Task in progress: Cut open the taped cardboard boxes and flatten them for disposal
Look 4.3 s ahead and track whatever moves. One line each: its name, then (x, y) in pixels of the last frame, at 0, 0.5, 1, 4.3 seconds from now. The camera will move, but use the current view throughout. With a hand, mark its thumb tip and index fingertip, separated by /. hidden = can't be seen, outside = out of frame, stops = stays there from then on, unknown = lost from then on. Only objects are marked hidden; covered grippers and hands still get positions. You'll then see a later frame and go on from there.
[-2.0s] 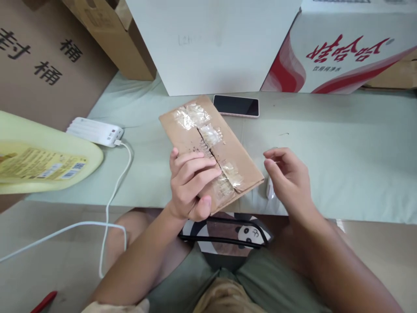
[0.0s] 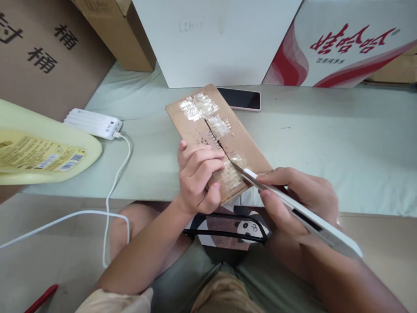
taped brown cardboard box: (217, 141) (223, 142) (224, 142) (239, 210)
white utility knife: (300, 211) (315, 227) (328, 231) hidden
left hand: (218, 183)/(226, 172) (219, 184)/(225, 172) (220, 184)/(228, 172) (188, 165)/(213, 160)
right hand: (262, 190)/(259, 190) (272, 196)/(268, 200) (277, 200)/(272, 203) (296, 145)/(285, 133)

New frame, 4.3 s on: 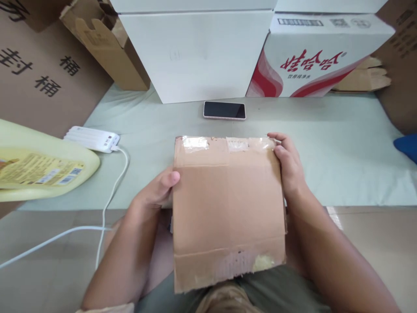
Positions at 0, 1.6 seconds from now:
taped brown cardboard box: (229, 209) (207, 167)
left hand: (179, 169)/(204, 165) (150, 137)/(161, 132)
right hand: (275, 148)/(266, 138) (243, 164)/(248, 137)

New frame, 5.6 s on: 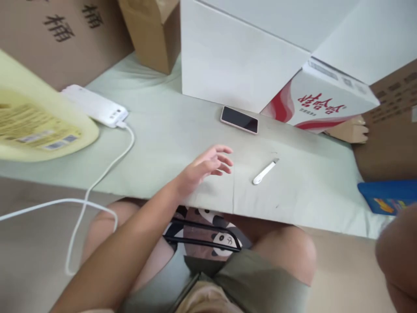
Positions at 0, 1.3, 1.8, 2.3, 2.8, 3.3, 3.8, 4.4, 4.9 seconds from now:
brown cardboard box with notched flaps: (151, 33) (151, 33) (151, 33) (157, 56) (164, 82) (220, 162) (246, 181) (232, 174) (227, 172)
left hand: (223, 163)/(231, 156) (199, 171)/(216, 167) (197, 159)/(212, 157) (176, 136)/(175, 141) (126, 124)/(118, 120) (189, 135)/(194, 122) (213, 150)/(213, 142) (179, 136)/(202, 127) (184, 129)/(191, 116)

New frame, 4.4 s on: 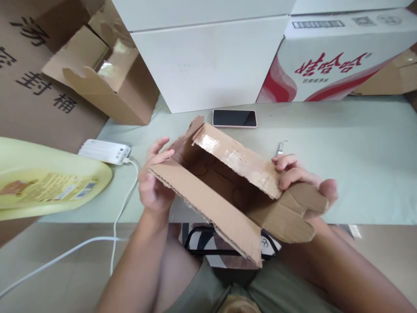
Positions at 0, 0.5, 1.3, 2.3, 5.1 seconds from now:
brown cardboard box with notched flaps: (225, 187) (219, 186) (217, 196) (253, 163) (239, 166)
left hand: (147, 173)/(173, 154) (155, 162)/(167, 142) (159, 168)/(169, 161) (183, 186)/(179, 176) (192, 161)/(201, 151)
right hand: (334, 181)/(282, 193) (304, 226)/(279, 211) (277, 263)/(262, 228) (347, 186)/(336, 138) unknown

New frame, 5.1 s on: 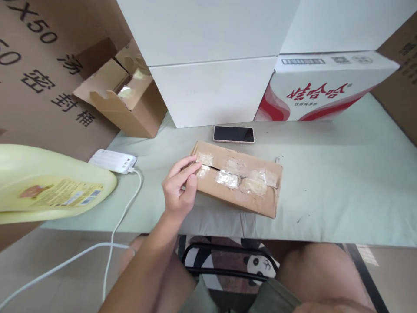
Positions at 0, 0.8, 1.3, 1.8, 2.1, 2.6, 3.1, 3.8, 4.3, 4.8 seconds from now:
white utility knife: (278, 161) (278, 161) (278, 161) (278, 161) (273, 181) (275, 170) (368, 160) (292, 197) (277, 191) (273, 191)
brown cardboard box with notched flaps: (236, 179) (218, 146) (226, 161) (220, 164) (220, 165) (224, 170) (256, 197) (249, 195) stops
left hand: (194, 173)/(202, 164) (173, 162)/(179, 166) (200, 171)/(200, 182) (201, 187)/(208, 168) (200, 187)/(208, 169) (215, 209)/(218, 177) (239, 248)/(248, 206) (225, 206)/(235, 178) stops

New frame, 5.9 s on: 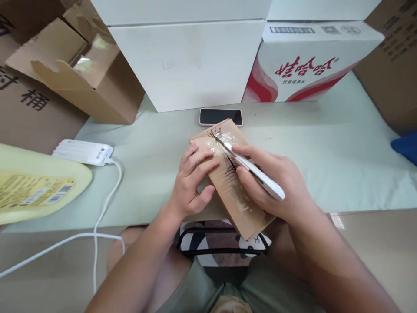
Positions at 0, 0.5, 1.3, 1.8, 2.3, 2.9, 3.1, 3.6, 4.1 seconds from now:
white utility knife: (252, 170) (257, 173) (254, 172) (258, 174) (351, 166) (267, 156) (269, 152) stops
left hand: (213, 188)/(220, 163) (212, 187)/(219, 163) (213, 187)/(220, 163) (213, 187)/(220, 163) (209, 185)/(218, 163) (195, 178)/(208, 159) (196, 180)/(209, 162) (221, 213)/(232, 184) (212, 209)/(225, 184)
right hand: (239, 169)/(231, 153) (243, 170)/(234, 156) (243, 170)/(233, 157) (246, 172)/(238, 164) (326, 164)/(308, 143) (274, 160)/(267, 144) (254, 228)/(248, 180) (243, 213)/(239, 183) (254, 195)/(243, 190)

